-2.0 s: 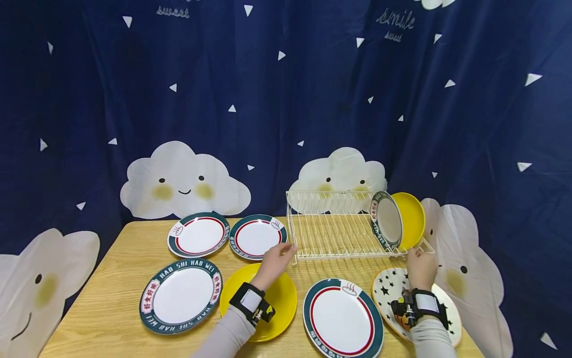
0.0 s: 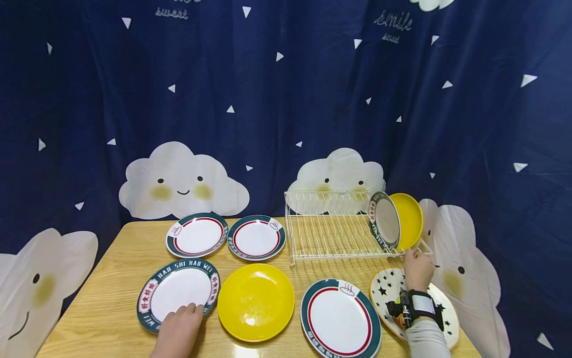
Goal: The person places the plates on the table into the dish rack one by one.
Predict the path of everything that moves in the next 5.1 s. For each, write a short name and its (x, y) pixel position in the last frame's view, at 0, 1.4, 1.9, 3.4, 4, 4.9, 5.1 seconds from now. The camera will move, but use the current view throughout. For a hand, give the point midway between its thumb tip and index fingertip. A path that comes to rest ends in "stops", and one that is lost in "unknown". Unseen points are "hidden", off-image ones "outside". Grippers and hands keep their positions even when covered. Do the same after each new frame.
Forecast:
white plate with lettered teal rim: (179, 295) (193, 273) (227, 254) (306, 265) (327, 251) (379, 233) (389, 225)
left hand: (201, 320) (187, 282) (216, 270) (283, 282) (282, 272) (285, 247) (289, 243)
right hand: (414, 257) (414, 257) (414, 256) (339, 265) (364, 256) (413, 250) (423, 246)

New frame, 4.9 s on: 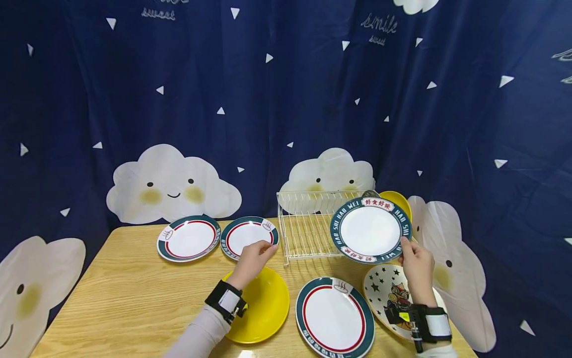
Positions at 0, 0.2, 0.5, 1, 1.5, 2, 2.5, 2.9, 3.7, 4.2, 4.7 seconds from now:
white plate with lettered teal rim: (371, 230) (380, 222) (390, 210) (386, 195) (377, 204) (373, 215) (370, 218) stops
left hand: (279, 247) (282, 243) (289, 243) stops
right hand: (404, 245) (413, 241) (424, 230) (415, 206) (399, 207) (390, 215) (385, 221) (383, 227) (385, 234) (400, 247) (394, 248)

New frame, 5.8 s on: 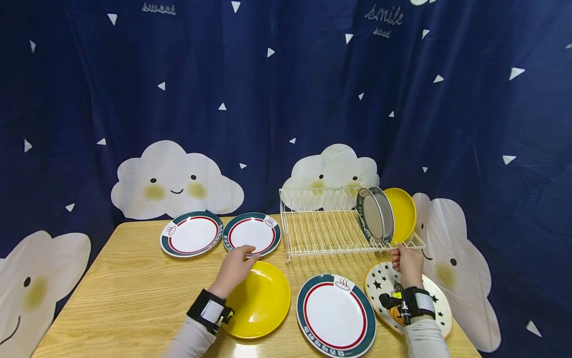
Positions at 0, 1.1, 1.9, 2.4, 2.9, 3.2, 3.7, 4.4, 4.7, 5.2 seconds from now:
teal-rimmed plate with red ring: (192, 234) (192, 233) (188, 233) (186, 236) (205, 229) (221, 226) (261, 234) (295, 259) (300, 260) (309, 257)
left hand: (260, 252) (193, 255) (188, 249) (185, 250) (197, 246) (210, 245) (244, 255) (273, 276) (276, 278) (283, 279)
right hand: (397, 246) (398, 247) (397, 247) (397, 247) (397, 249) (392, 249) (361, 251) (333, 263) (335, 265) (343, 261)

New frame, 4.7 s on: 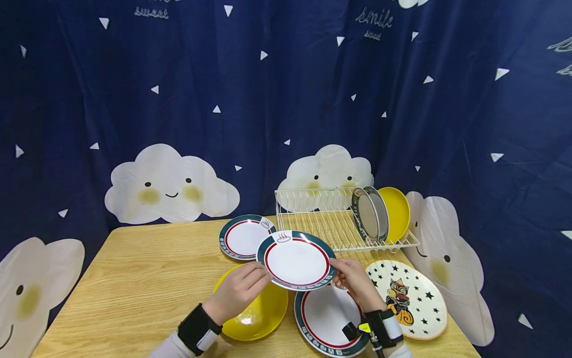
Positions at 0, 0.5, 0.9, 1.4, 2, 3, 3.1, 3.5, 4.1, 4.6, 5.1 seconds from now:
teal-rimmed plate with red ring: (297, 261) (305, 257) (320, 246) (352, 230) (376, 215) (361, 204) (359, 207) (357, 213) (356, 216) stops
left hand: (273, 279) (280, 280) (275, 273) (273, 259) (281, 244) (286, 244) stops
right hand: (332, 264) (340, 260) (356, 253) (386, 241) (411, 233) (379, 206) (377, 206) (371, 209) (369, 214) (364, 222) (374, 230)

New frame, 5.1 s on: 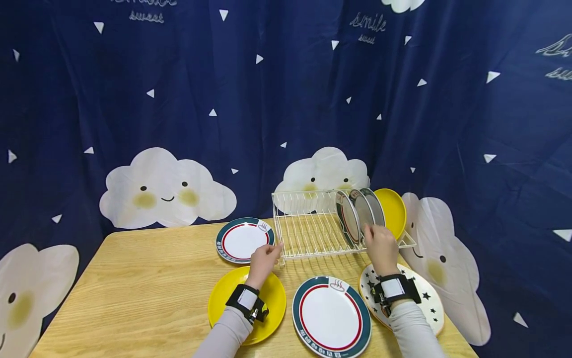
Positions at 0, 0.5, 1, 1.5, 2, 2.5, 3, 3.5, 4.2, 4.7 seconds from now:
teal-rimmed plate with red ring: (245, 241) (245, 241) (245, 241) (245, 241) (245, 241) (245, 240) (243, 238) (237, 238) (252, 231) (283, 245)
left hand: (283, 248) (283, 248) (281, 249) (253, 252) (234, 261) (234, 260) (233, 254) (229, 245) (240, 247) (264, 260)
right hand: (370, 231) (386, 248) (381, 247) (381, 248) (381, 248) (381, 248) (381, 248) (381, 248) (377, 247) (346, 251)

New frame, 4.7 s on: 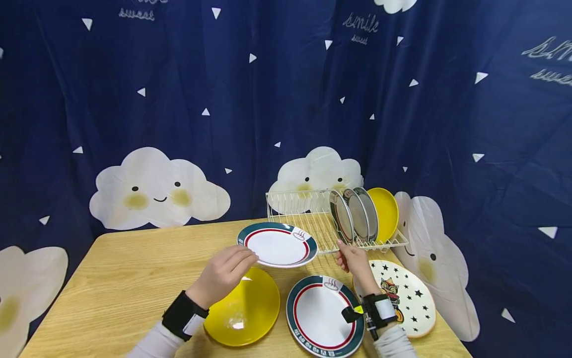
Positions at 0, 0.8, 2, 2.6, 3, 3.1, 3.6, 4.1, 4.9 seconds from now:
teal-rimmed plate with red ring: (277, 245) (300, 259) (359, 212) (349, 193) (338, 198) (337, 200) (335, 212) (335, 218) (335, 218)
left hand: (258, 260) (270, 273) (277, 240) stops
right hand: (340, 250) (332, 256) (396, 233) (376, 206) (357, 201) (353, 200) (344, 207) (345, 218) (348, 230)

